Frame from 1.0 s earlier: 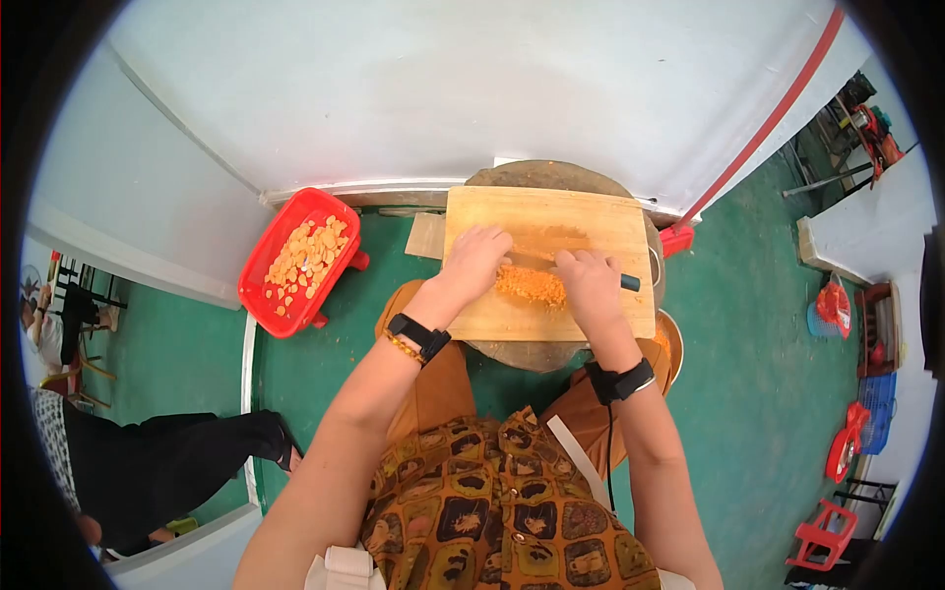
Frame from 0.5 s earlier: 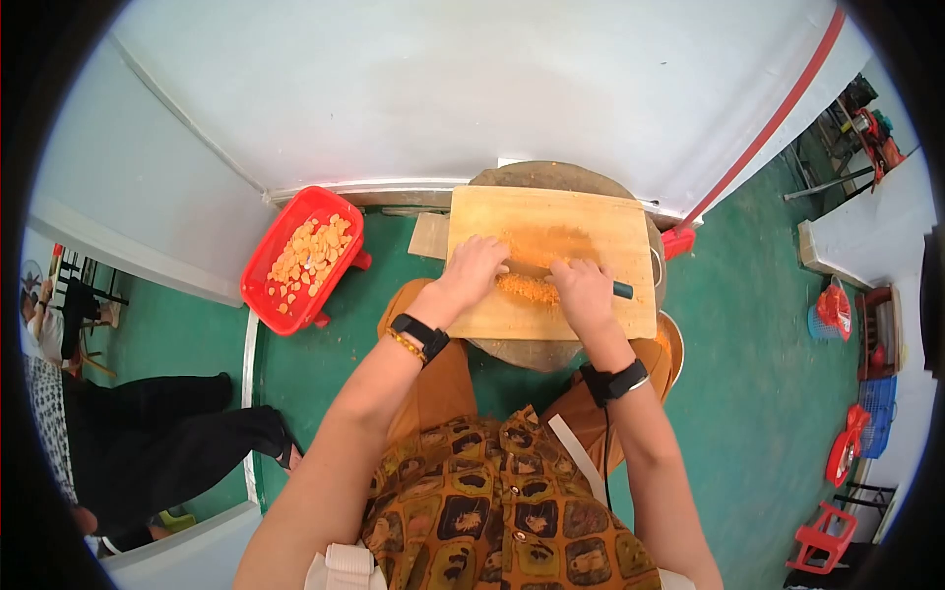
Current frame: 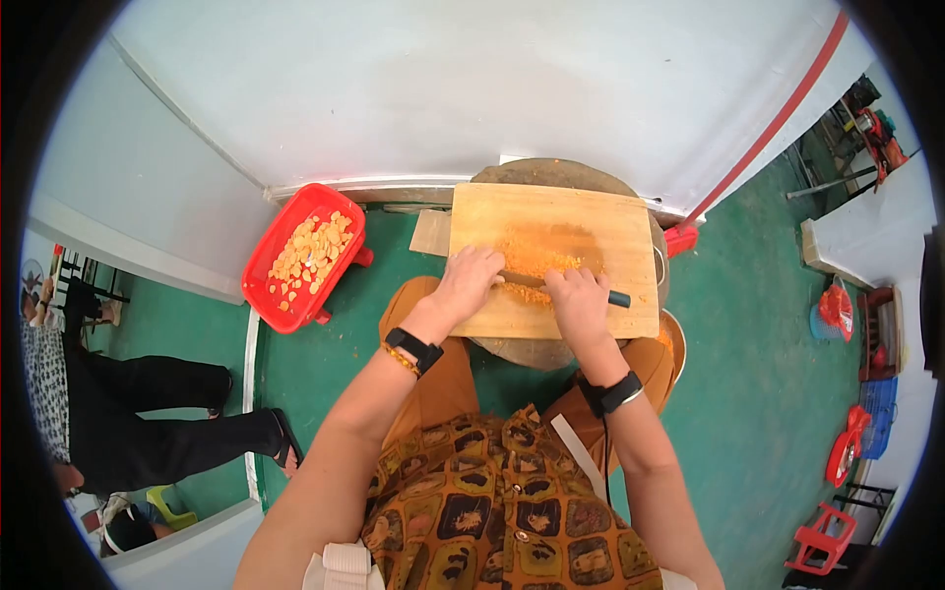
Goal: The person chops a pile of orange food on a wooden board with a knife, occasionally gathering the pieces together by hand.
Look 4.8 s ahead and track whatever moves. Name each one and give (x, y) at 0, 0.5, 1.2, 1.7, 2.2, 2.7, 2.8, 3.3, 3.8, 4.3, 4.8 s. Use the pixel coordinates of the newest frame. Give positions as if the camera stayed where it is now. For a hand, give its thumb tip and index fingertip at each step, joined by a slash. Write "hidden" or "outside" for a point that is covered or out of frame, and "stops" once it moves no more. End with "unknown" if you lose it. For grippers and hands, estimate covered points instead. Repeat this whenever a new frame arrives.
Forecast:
black kitchen knife: (542, 283) (544, 280) (546, 276) (551, 270) (550, 267) (551, 264) (554, 261) (552, 244) (562, 249) (566, 259) (573, 266)
left hand: (494, 277)/(493, 270) (499, 272)/(498, 266) (500, 270)/(499, 263) (504, 265)/(500, 259) (506, 266)/(507, 259) (510, 254)/(508, 249) (511, 257)/(508, 251) (530, 282)/(546, 246) (550, 327)/(567, 292) (536, 308)/(551, 264) (508, 236)/(519, 223)
right hand: (552, 286)/(557, 289) (552, 285)/(560, 286) (555, 280)/(561, 282) (557, 277)/(565, 278) (559, 275)/(567, 274) (561, 270)/(570, 269) (561, 270)/(571, 269) (575, 262)/(587, 273) (579, 270)/(580, 289) (586, 278)/(588, 297) (593, 279)/(586, 301)

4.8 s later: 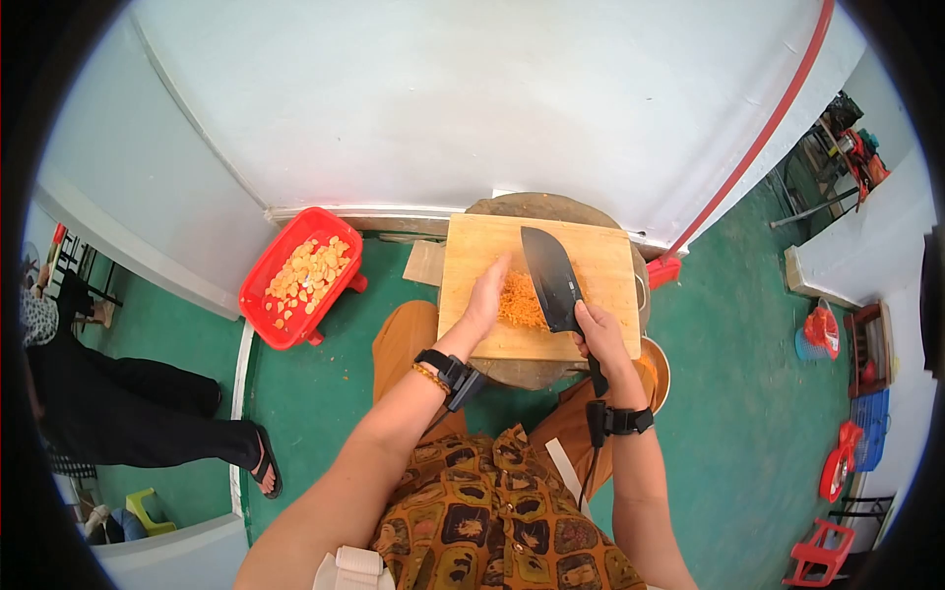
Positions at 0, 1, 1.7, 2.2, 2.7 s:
black kitchen knife: (558, 291) (569, 265) (630, 311) (621, 293) (571, 293)
left hand: (498, 262)/(509, 251) (514, 281)/(523, 279) (521, 348)/(485, 287) (526, 328)/(490, 272) (531, 328)/(495, 270)
right hand: (577, 302)/(570, 323) (578, 286)/(575, 302) (617, 349)/(623, 343) (615, 328)/(620, 327) (568, 327)/(574, 325)

